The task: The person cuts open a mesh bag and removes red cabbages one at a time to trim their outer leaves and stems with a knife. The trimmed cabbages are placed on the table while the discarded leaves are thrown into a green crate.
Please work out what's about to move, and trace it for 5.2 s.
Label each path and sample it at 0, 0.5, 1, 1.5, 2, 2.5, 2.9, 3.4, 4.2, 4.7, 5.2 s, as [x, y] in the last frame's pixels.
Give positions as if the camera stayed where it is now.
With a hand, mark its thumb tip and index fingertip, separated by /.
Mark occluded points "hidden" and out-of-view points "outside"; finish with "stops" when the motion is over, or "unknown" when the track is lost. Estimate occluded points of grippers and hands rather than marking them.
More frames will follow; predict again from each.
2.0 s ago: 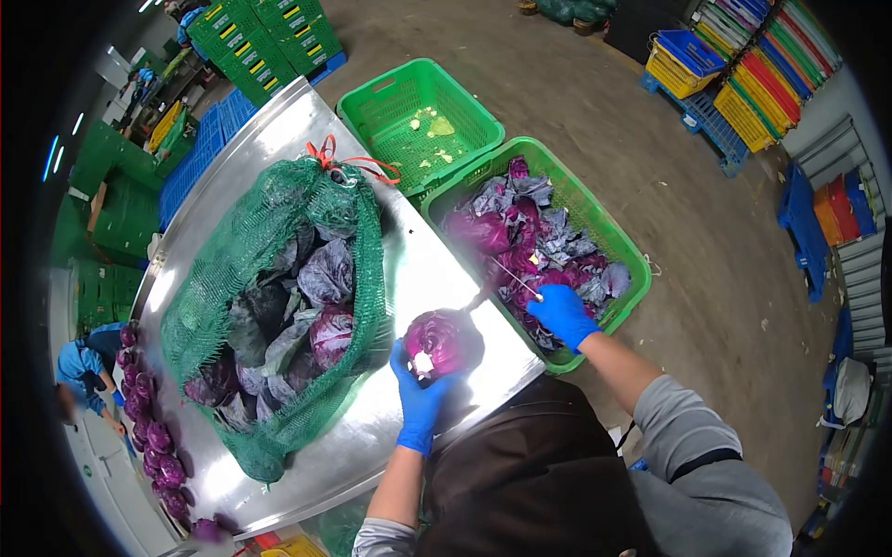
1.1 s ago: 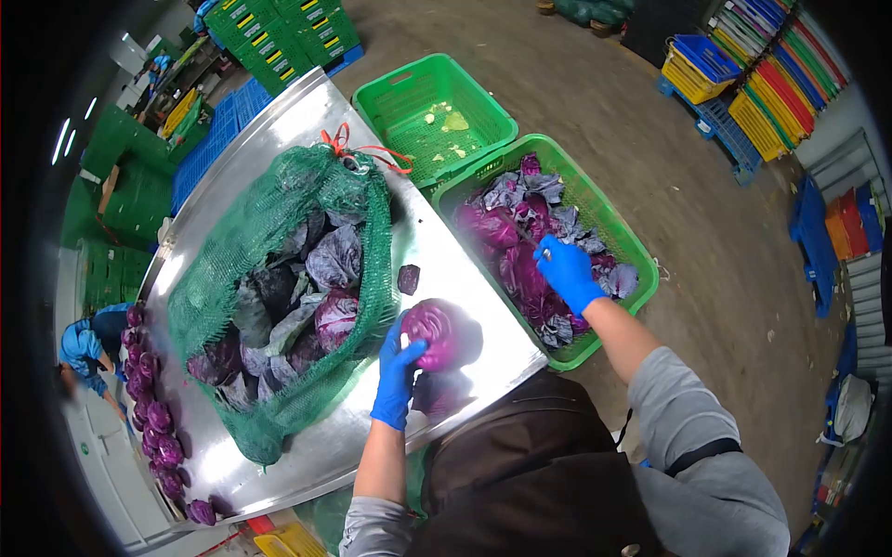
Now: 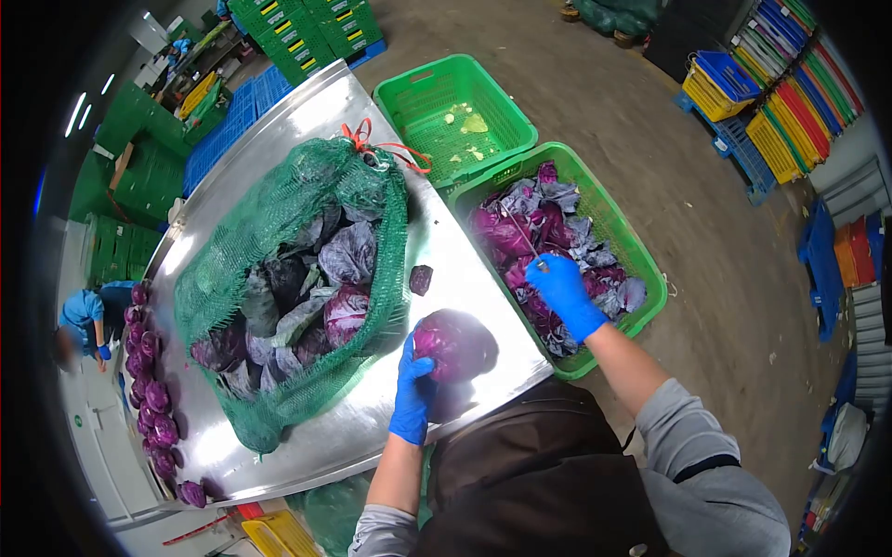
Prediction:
knife with curved blade: [530, 248] [501, 271] [488, 318] [504, 251] [305, 280] [356, 288] hidden hidden [477, 313] [524, 270] [521, 261]
red cabbage: [447, 347] [458, 358] [380, 388] [243, 480] [156, 456] hidden hidden hidden hidden hidden hidden
red cabbage: [348, 315] [348, 315] [348, 315] [348, 315] [348, 315] [347, 322] [429, 345] [437, 326] [441, 334] [447, 343] [443, 351]
left hand: [435, 365]/[424, 320] [445, 380]/[432, 330] [355, 397]/[381, 366] [241, 508]/[248, 481] [326, 350]/[323, 343] [337, 364]/[321, 348] [435, 354]/[391, 329] [442, 324]/[402, 315] [435, 342]/[406, 322] [458, 367]/[410, 319] [463, 380]/[410, 328]
right hand: [519, 279]/[523, 278] [486, 303]/[480, 305] [477, 338]/[476, 333] [504, 276]/[502, 265] [321, 306]/[327, 280] [364, 336]/[356, 288] [448, 338]/[446, 309] [485, 351]/[491, 344] [483, 332]/[479, 329] [517, 293]/[524, 268] [512, 285]/[521, 270]

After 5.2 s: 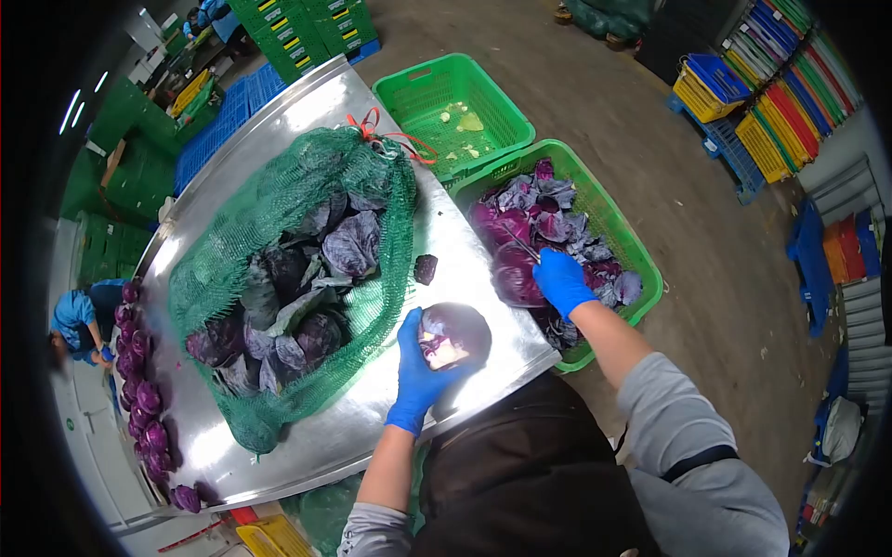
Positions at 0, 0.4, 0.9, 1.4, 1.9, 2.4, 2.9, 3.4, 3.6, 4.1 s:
knife with curved blade: [527, 249] [451, 296] [513, 242] [467, 302] [474, 271] [471, 304] [497, 292] [490, 290] [497, 293] [485, 271]
red cabbage: [453, 338] [460, 315] [467, 325] [469, 307] [471, 318] [471, 304] [477, 315] [486, 318] [475, 310] [478, 300]
left hand: [475, 366]/[419, 315] [499, 334]/[426, 293] [483, 368]/[442, 296] [502, 322]/[461, 282] [495, 346]/[436, 301] [507, 317]/[460, 282] [501, 338]/[438, 291] [488, 357]/[458, 279] [504, 334]/[437, 292] [505, 324]/[461, 280]
right hand: [519, 272]/[526, 258] [470, 317]/[466, 288] [516, 276]/[525, 253] [487, 318]/[491, 267] [460, 288]/[480, 280] [490, 322]/[500, 269] [485, 300]/[498, 278] [490, 303]/[490, 256] [490, 307]/[491, 275] [488, 295]/[486, 269]

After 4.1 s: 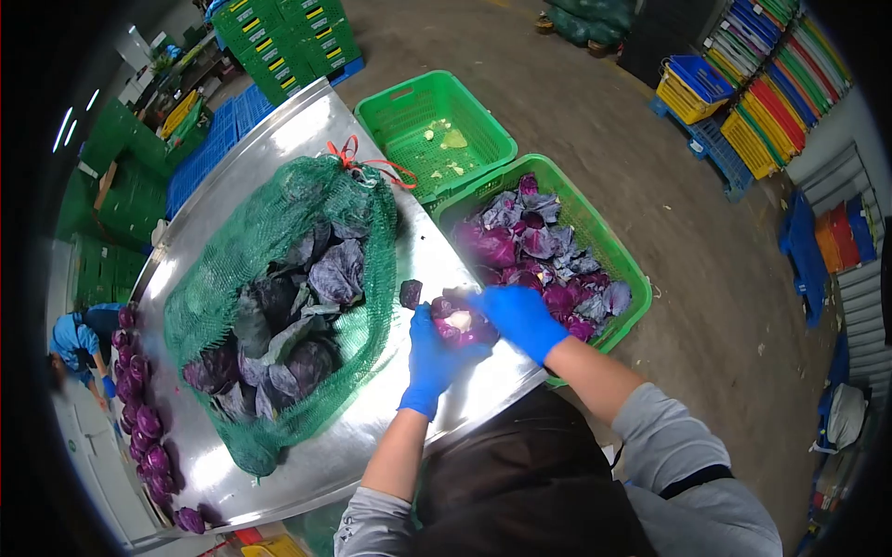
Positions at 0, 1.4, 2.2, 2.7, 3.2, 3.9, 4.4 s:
knife with curved blade: [467, 297] [472, 275] [456, 306] [437, 343] [453, 318] [468, 294] [438, 316]
red cabbage: [461, 324] [450, 370] [425, 373] [414, 369] [396, 380] [214, 485] hidden
left hand: [488, 347]/[444, 305] [469, 400]/[410, 350] [419, 385]/[397, 349] [375, 372]/[400, 347] [380, 378]/[399, 358] [215, 504]/[215, 479] [340, 276]/[308, 267]
right hand: [470, 320]/[468, 293] [478, 304]/[485, 265] [476, 345]/[474, 342] [444, 358]/[430, 329] [429, 379]/[412, 338] [467, 318]/[464, 314] [452, 334]/[453, 323]

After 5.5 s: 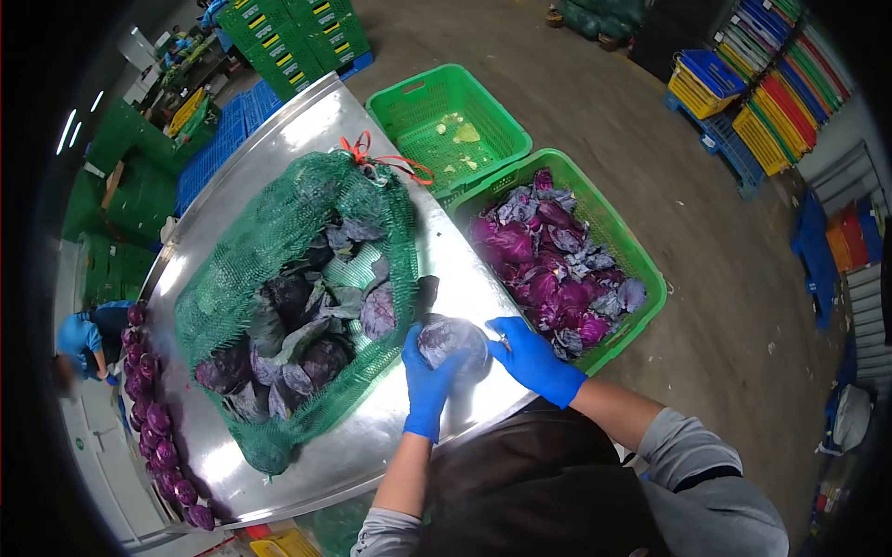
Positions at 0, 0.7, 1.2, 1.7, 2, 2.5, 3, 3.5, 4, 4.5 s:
knife with curved blade: [498, 341] [489, 336] [482, 331] [531, 278] [493, 346] [470, 352] [459, 349] [482, 323] [482, 332] [483, 342]
red cabbage: [452, 350] [454, 337] [464, 350] [452, 374] [457, 376] [463, 370] [462, 363] [469, 381] [462, 380] [465, 360]
left hand: [463, 355]/[420, 328] [460, 345]/[426, 317] [470, 351]/[446, 329] [442, 364]/[423, 347] [452, 367]/[432, 346] [480, 379]/[433, 336] [491, 364]/[453, 335] [488, 386]/[445, 350] [471, 391]/[428, 360] [464, 365]/[430, 343]
right hand: [493, 340]/[494, 332] [489, 347]/[495, 339] [504, 350]/[489, 314] [531, 299]/[531, 273] [486, 349]/[493, 342] [474, 360]/[476, 339] [487, 364]/[485, 329] [480, 322]/[484, 320] [512, 317]/[516, 310] [478, 364]/[471, 326]

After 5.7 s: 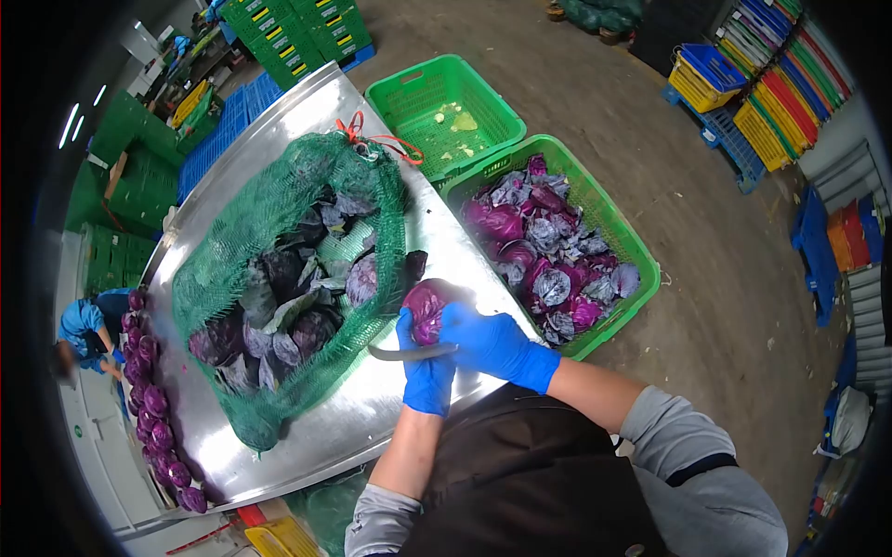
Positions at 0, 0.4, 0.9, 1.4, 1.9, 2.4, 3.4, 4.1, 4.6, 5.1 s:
knife with curved blade: [415, 352] [484, 318] [483, 279] [487, 272] [487, 263] [486, 264] [485, 302] [467, 279] [497, 253] [424, 294]
red cabbage: [433, 312] [411, 307] [407, 321] [303, 437] [131, 448] [131, 448] hidden hidden hidden hidden
red cabbage: [365, 281] [365, 281] [365, 281] [365, 281] [365, 281] [357, 280] [428, 306] [436, 278] [427, 327] [437, 318]
left hand: [405, 310]/[435, 295] [396, 315]/[430, 292] [368, 343]/[405, 306] [306, 443]/[315, 418] [227, 381]/[224, 358] [355, 281]/[347, 262] [446, 328]/[399, 285] [445, 296]/[418, 250] [432, 324]/[400, 299] [454, 330]/[408, 297]
right hand: [449, 350]/[441, 328] [475, 323]/[479, 307] [459, 311]/[449, 283] [482, 287]/[478, 286] [483, 286]/[477, 285] [480, 290]/[477, 290] [473, 309]/[479, 288] [473, 290]/[475, 288] [491, 288]/[493, 271] [440, 318]/[440, 290]

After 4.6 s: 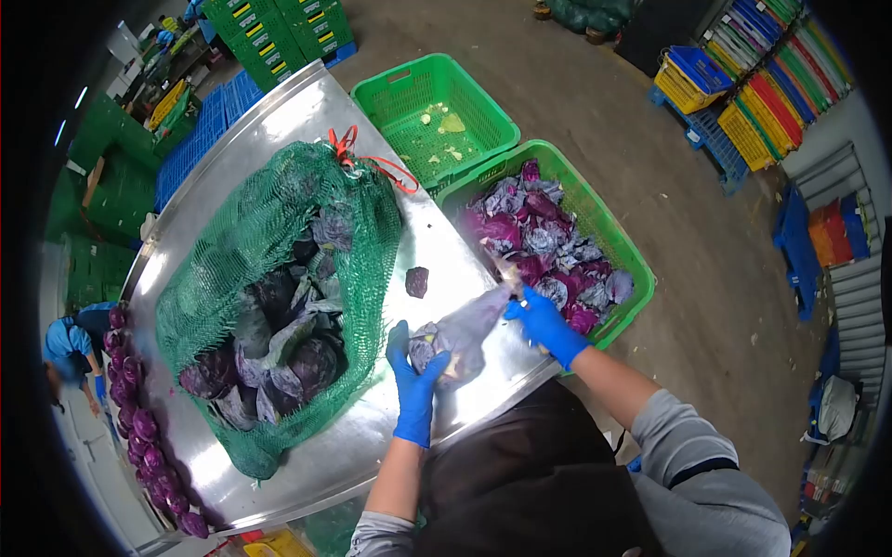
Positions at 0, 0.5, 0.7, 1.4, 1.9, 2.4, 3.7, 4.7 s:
knife with curved blade: [506, 273] [435, 320] [458, 308] [467, 330] [497, 280] [438, 334] [474, 277] [467, 343]
red cabbage: [439, 354] [449, 343] [454, 343] [457, 355] [453, 362] [460, 348] [434, 352] [421, 379]
left hand: [446, 352]/[408, 325] [467, 356]/[418, 324] [476, 357]/[421, 320] [481, 363]/[425, 326] [479, 384]/[427, 339] [484, 369]/[442, 329] [407, 370]/[416, 343] [426, 394]/[398, 363]
right hand: [501, 309]/[501, 290] [454, 346]/[451, 315] [460, 324]/[459, 308] [471, 352]/[467, 318] [488, 296]/[493, 283] [467, 356]/[458, 332] [498, 315]/[498, 283] [451, 358]/[445, 334]

